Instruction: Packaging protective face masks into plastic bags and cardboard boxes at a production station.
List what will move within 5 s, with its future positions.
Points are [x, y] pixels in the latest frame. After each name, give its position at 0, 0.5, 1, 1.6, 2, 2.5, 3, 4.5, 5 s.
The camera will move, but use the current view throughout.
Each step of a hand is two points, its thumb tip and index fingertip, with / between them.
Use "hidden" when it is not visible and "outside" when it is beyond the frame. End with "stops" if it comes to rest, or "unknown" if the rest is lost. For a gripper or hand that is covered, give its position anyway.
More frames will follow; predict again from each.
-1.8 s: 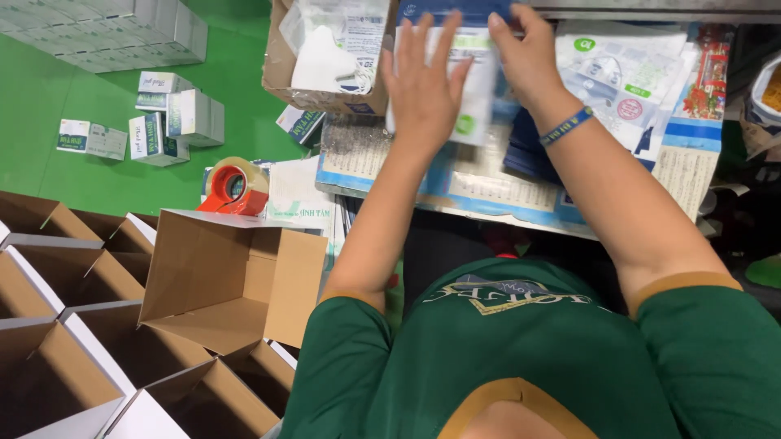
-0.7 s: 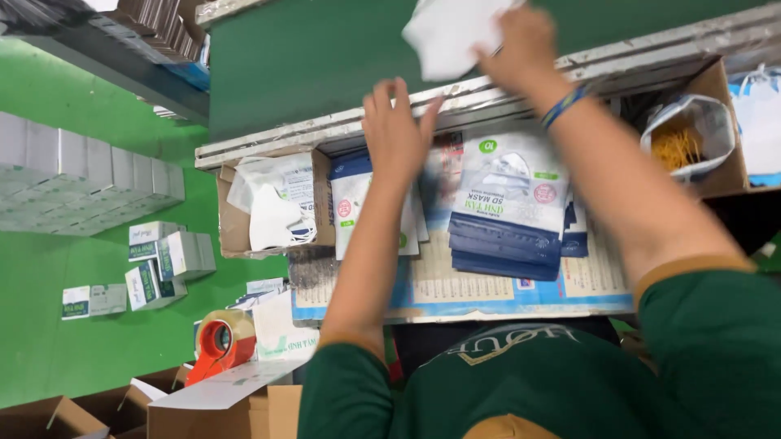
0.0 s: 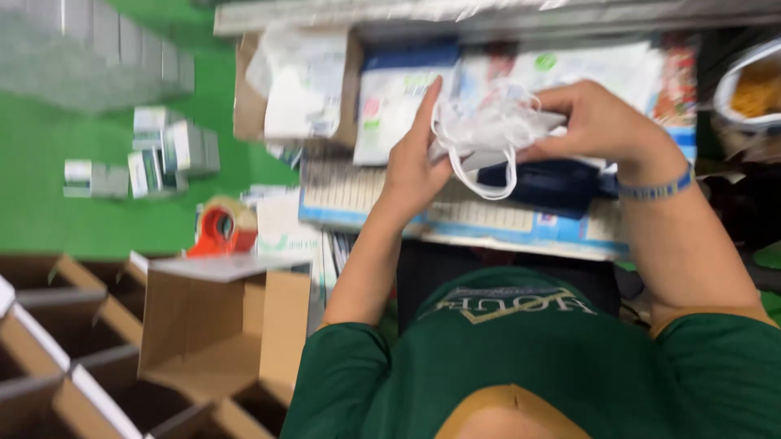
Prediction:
bundle of white face masks: [491, 132] [444, 228] [470, 255] [530, 232] [533, 230] [528, 228] [542, 220] [539, 212] [541, 213]
white and navy mask pouch: [580, 85] [580, 85] [580, 85] [559, 105] [574, 98] [597, 81] [583, 90] [581, 80] [586, 75]
left hand: [466, 156]/[431, 79] [437, 221]/[424, 187] [434, 263]/[439, 236] [516, 218]/[524, 205] [511, 216]/[522, 204] [517, 211]/[525, 200] [537, 206]/[539, 187] [537, 199]/[540, 174] [536, 198]/[537, 171]
right hand: [526, 159]/[507, 119] [446, 224]/[433, 201] [480, 257]/[468, 233] [547, 148]/[554, 147] [557, 145]/[564, 148] [567, 115]/[570, 120] [557, 126]/[565, 131] [543, 100]/[557, 87] [549, 100]/[554, 75]

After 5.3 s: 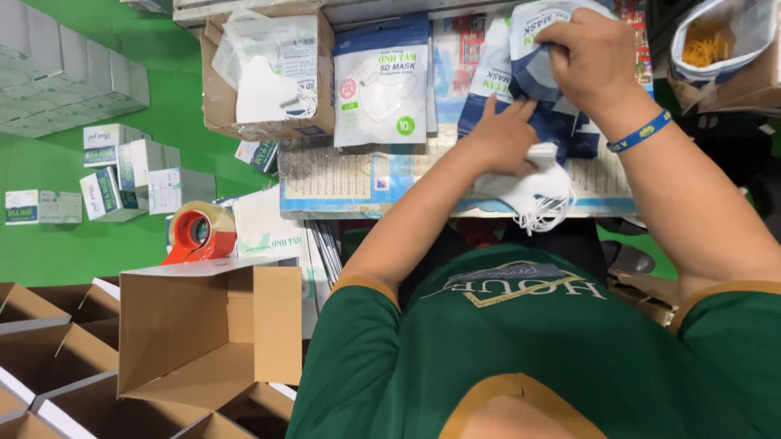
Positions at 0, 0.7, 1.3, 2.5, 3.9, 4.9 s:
bundle of white face masks: [535, 189] [479, 94] hidden hidden hidden hidden
white and navy mask pouch: [549, 46] [569, 87] [543, 265] [386, 93] stops
bundle of white face masks: hidden hidden hidden hidden [428, 181] [452, 210]
left hand: [528, 178]/[526, 151] [497, 111]/[495, 111] [520, 272]/[524, 269] [444, 4]/outside [426, 211]/[399, 157] [433, 229]/[426, 200]
right hand: [564, 52]/[546, 51] [495, 141]/[502, 86] [533, 252]/[533, 238] outside [448, 204]/[439, 178] [460, 218]/[450, 201]

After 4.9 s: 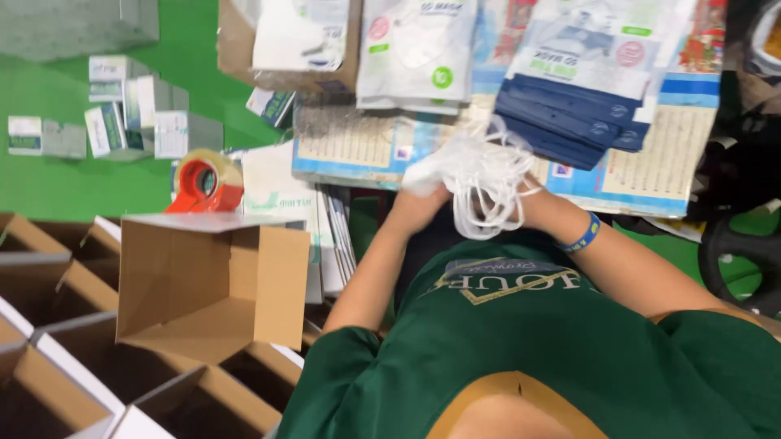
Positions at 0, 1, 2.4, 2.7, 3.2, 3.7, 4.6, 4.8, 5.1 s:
bundle of white face masks: [476, 173] [566, 187] [558, 165] [556, 164] [543, 99] hidden hidden hidden hidden
white and navy mask pouch: [583, 61] [594, 43] [614, 43] [614, 35] [660, 52] [585, 82] [519, 197] [461, 57] [433, 31]
left hand: [454, 189]/[450, 158] [540, 172]/[557, 158] [551, 154]/[559, 132] [550, 150]/[558, 124] [545, 77]/[548, 65] [543, 118]/[561, 105] [494, 176]/[486, 170] [425, 12]/outside [439, 46]/[411, 11]
right hand: [482, 183]/[474, 164] [582, 100]/[594, 94] [590, 71]/[585, 58] [613, 37]/[596, 26] [598, 72]/[595, 52] [534, 145]/[527, 100] [530, 167]/[529, 158] outside/[497, 2] [456, 1]/outside

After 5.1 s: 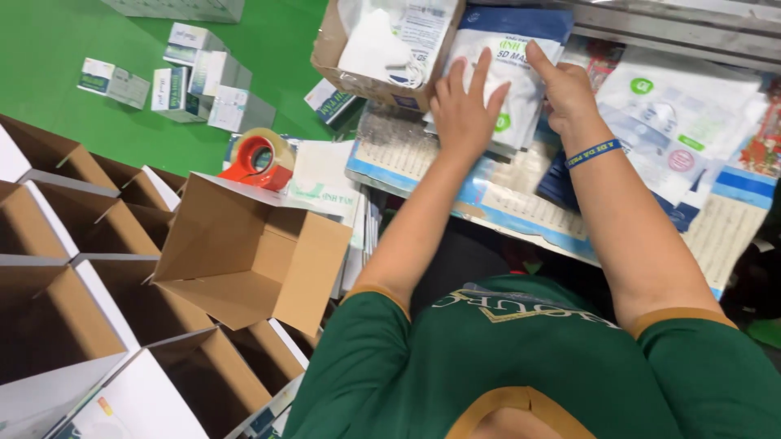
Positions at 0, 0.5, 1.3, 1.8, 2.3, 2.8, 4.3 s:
stack of filled mask pouches: hidden [496, 162] [430, 202] [188, 279] [251, 234] [250, 230] hidden
left hand: [506, 89]/[489, 51] [463, 196]/[401, 94] [397, 245]/[414, 195] [136, 295]/[134, 274] [237, 250]/[218, 241] [256, 224]/[232, 212] [541, 110]/[552, 95]
right hand: [532, 51]/[549, 50] [501, 192]/[520, 117] [436, 286]/[436, 198] [444, 249]/[426, 224] [469, 241]/[457, 228] [460, 257]/[445, 244] unknown

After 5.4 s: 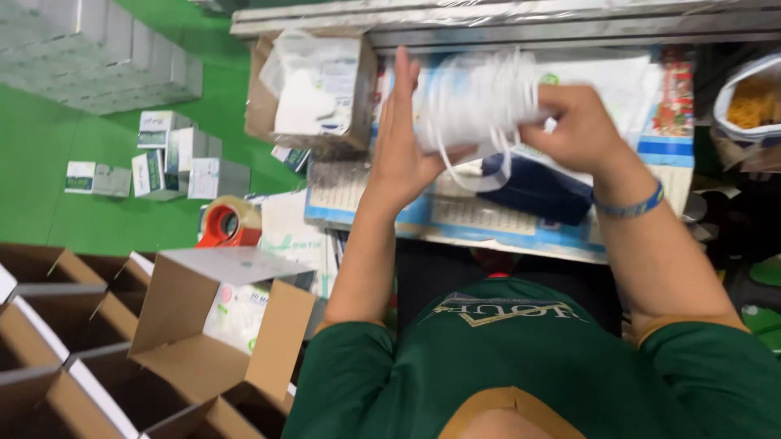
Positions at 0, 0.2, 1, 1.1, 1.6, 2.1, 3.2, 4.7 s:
bundle of white face masks: [478, 104] [446, 176] [447, 205] [451, 209] [492, 250] [515, 261] hidden hidden
white and navy mask pouch: [598, 104] [598, 104] [598, 104] [598, 104] [548, 131] [562, 132] [544, 190] [487, 244]
left hand: [474, 142]/[410, 50] [438, 197]/[388, 121] [414, 221]/[397, 174] [418, 237]/[413, 190] [479, 237]/[492, 205] [515, 254]/[522, 238] [501, 212]/[517, 200] [457, 223]/[451, 217]
right hand: [515, 131]/[511, 110] [456, 189]/[449, 150] [437, 219]/[433, 189] [443, 242]/[430, 206] [530, 185]/[540, 181] [527, 163]/[530, 145] [490, 236]/[486, 204] [510, 220]/[510, 218]

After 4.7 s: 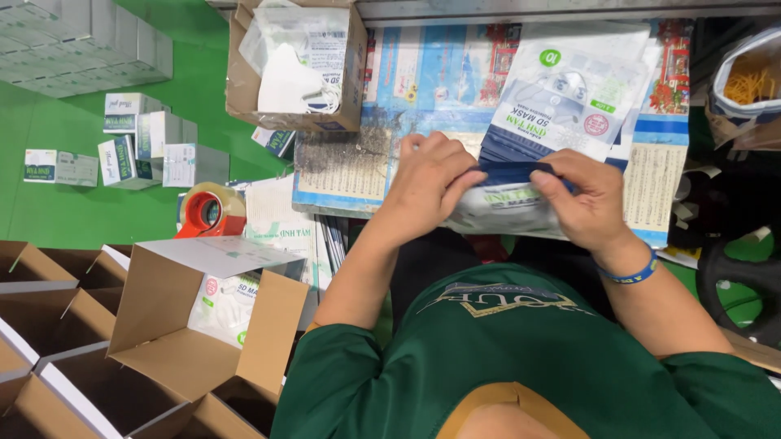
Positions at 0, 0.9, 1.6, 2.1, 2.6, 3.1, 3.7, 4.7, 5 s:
white and navy mask pouch: [510, 201] [430, 92] stops
bundle of white face masks: hidden outside outside [469, 181] [471, 191] [468, 200] [478, 262] [532, 200] [517, 185]
white and navy mask pouch: [559, 107] [559, 107] [559, 107] [559, 107] [559, 107] [559, 107] [559, 107] [558, 101] [576, 108]
left hand: [482, 177]/[474, 171] [472, 18]/outside outside [460, 185]/[443, 129] [464, 191]/[458, 156] [454, 193]/[450, 177] [429, 260]/[447, 233] [509, 190]/[527, 170] [518, 169]/[534, 147]
right hand: [534, 175]/[534, 174] outside outside [476, 188]/[470, 158] [470, 199]/[477, 173] [477, 201]/[487, 168] [525, 183]/[527, 176] [571, 116]/[551, 114] [568, 147]/[559, 131]

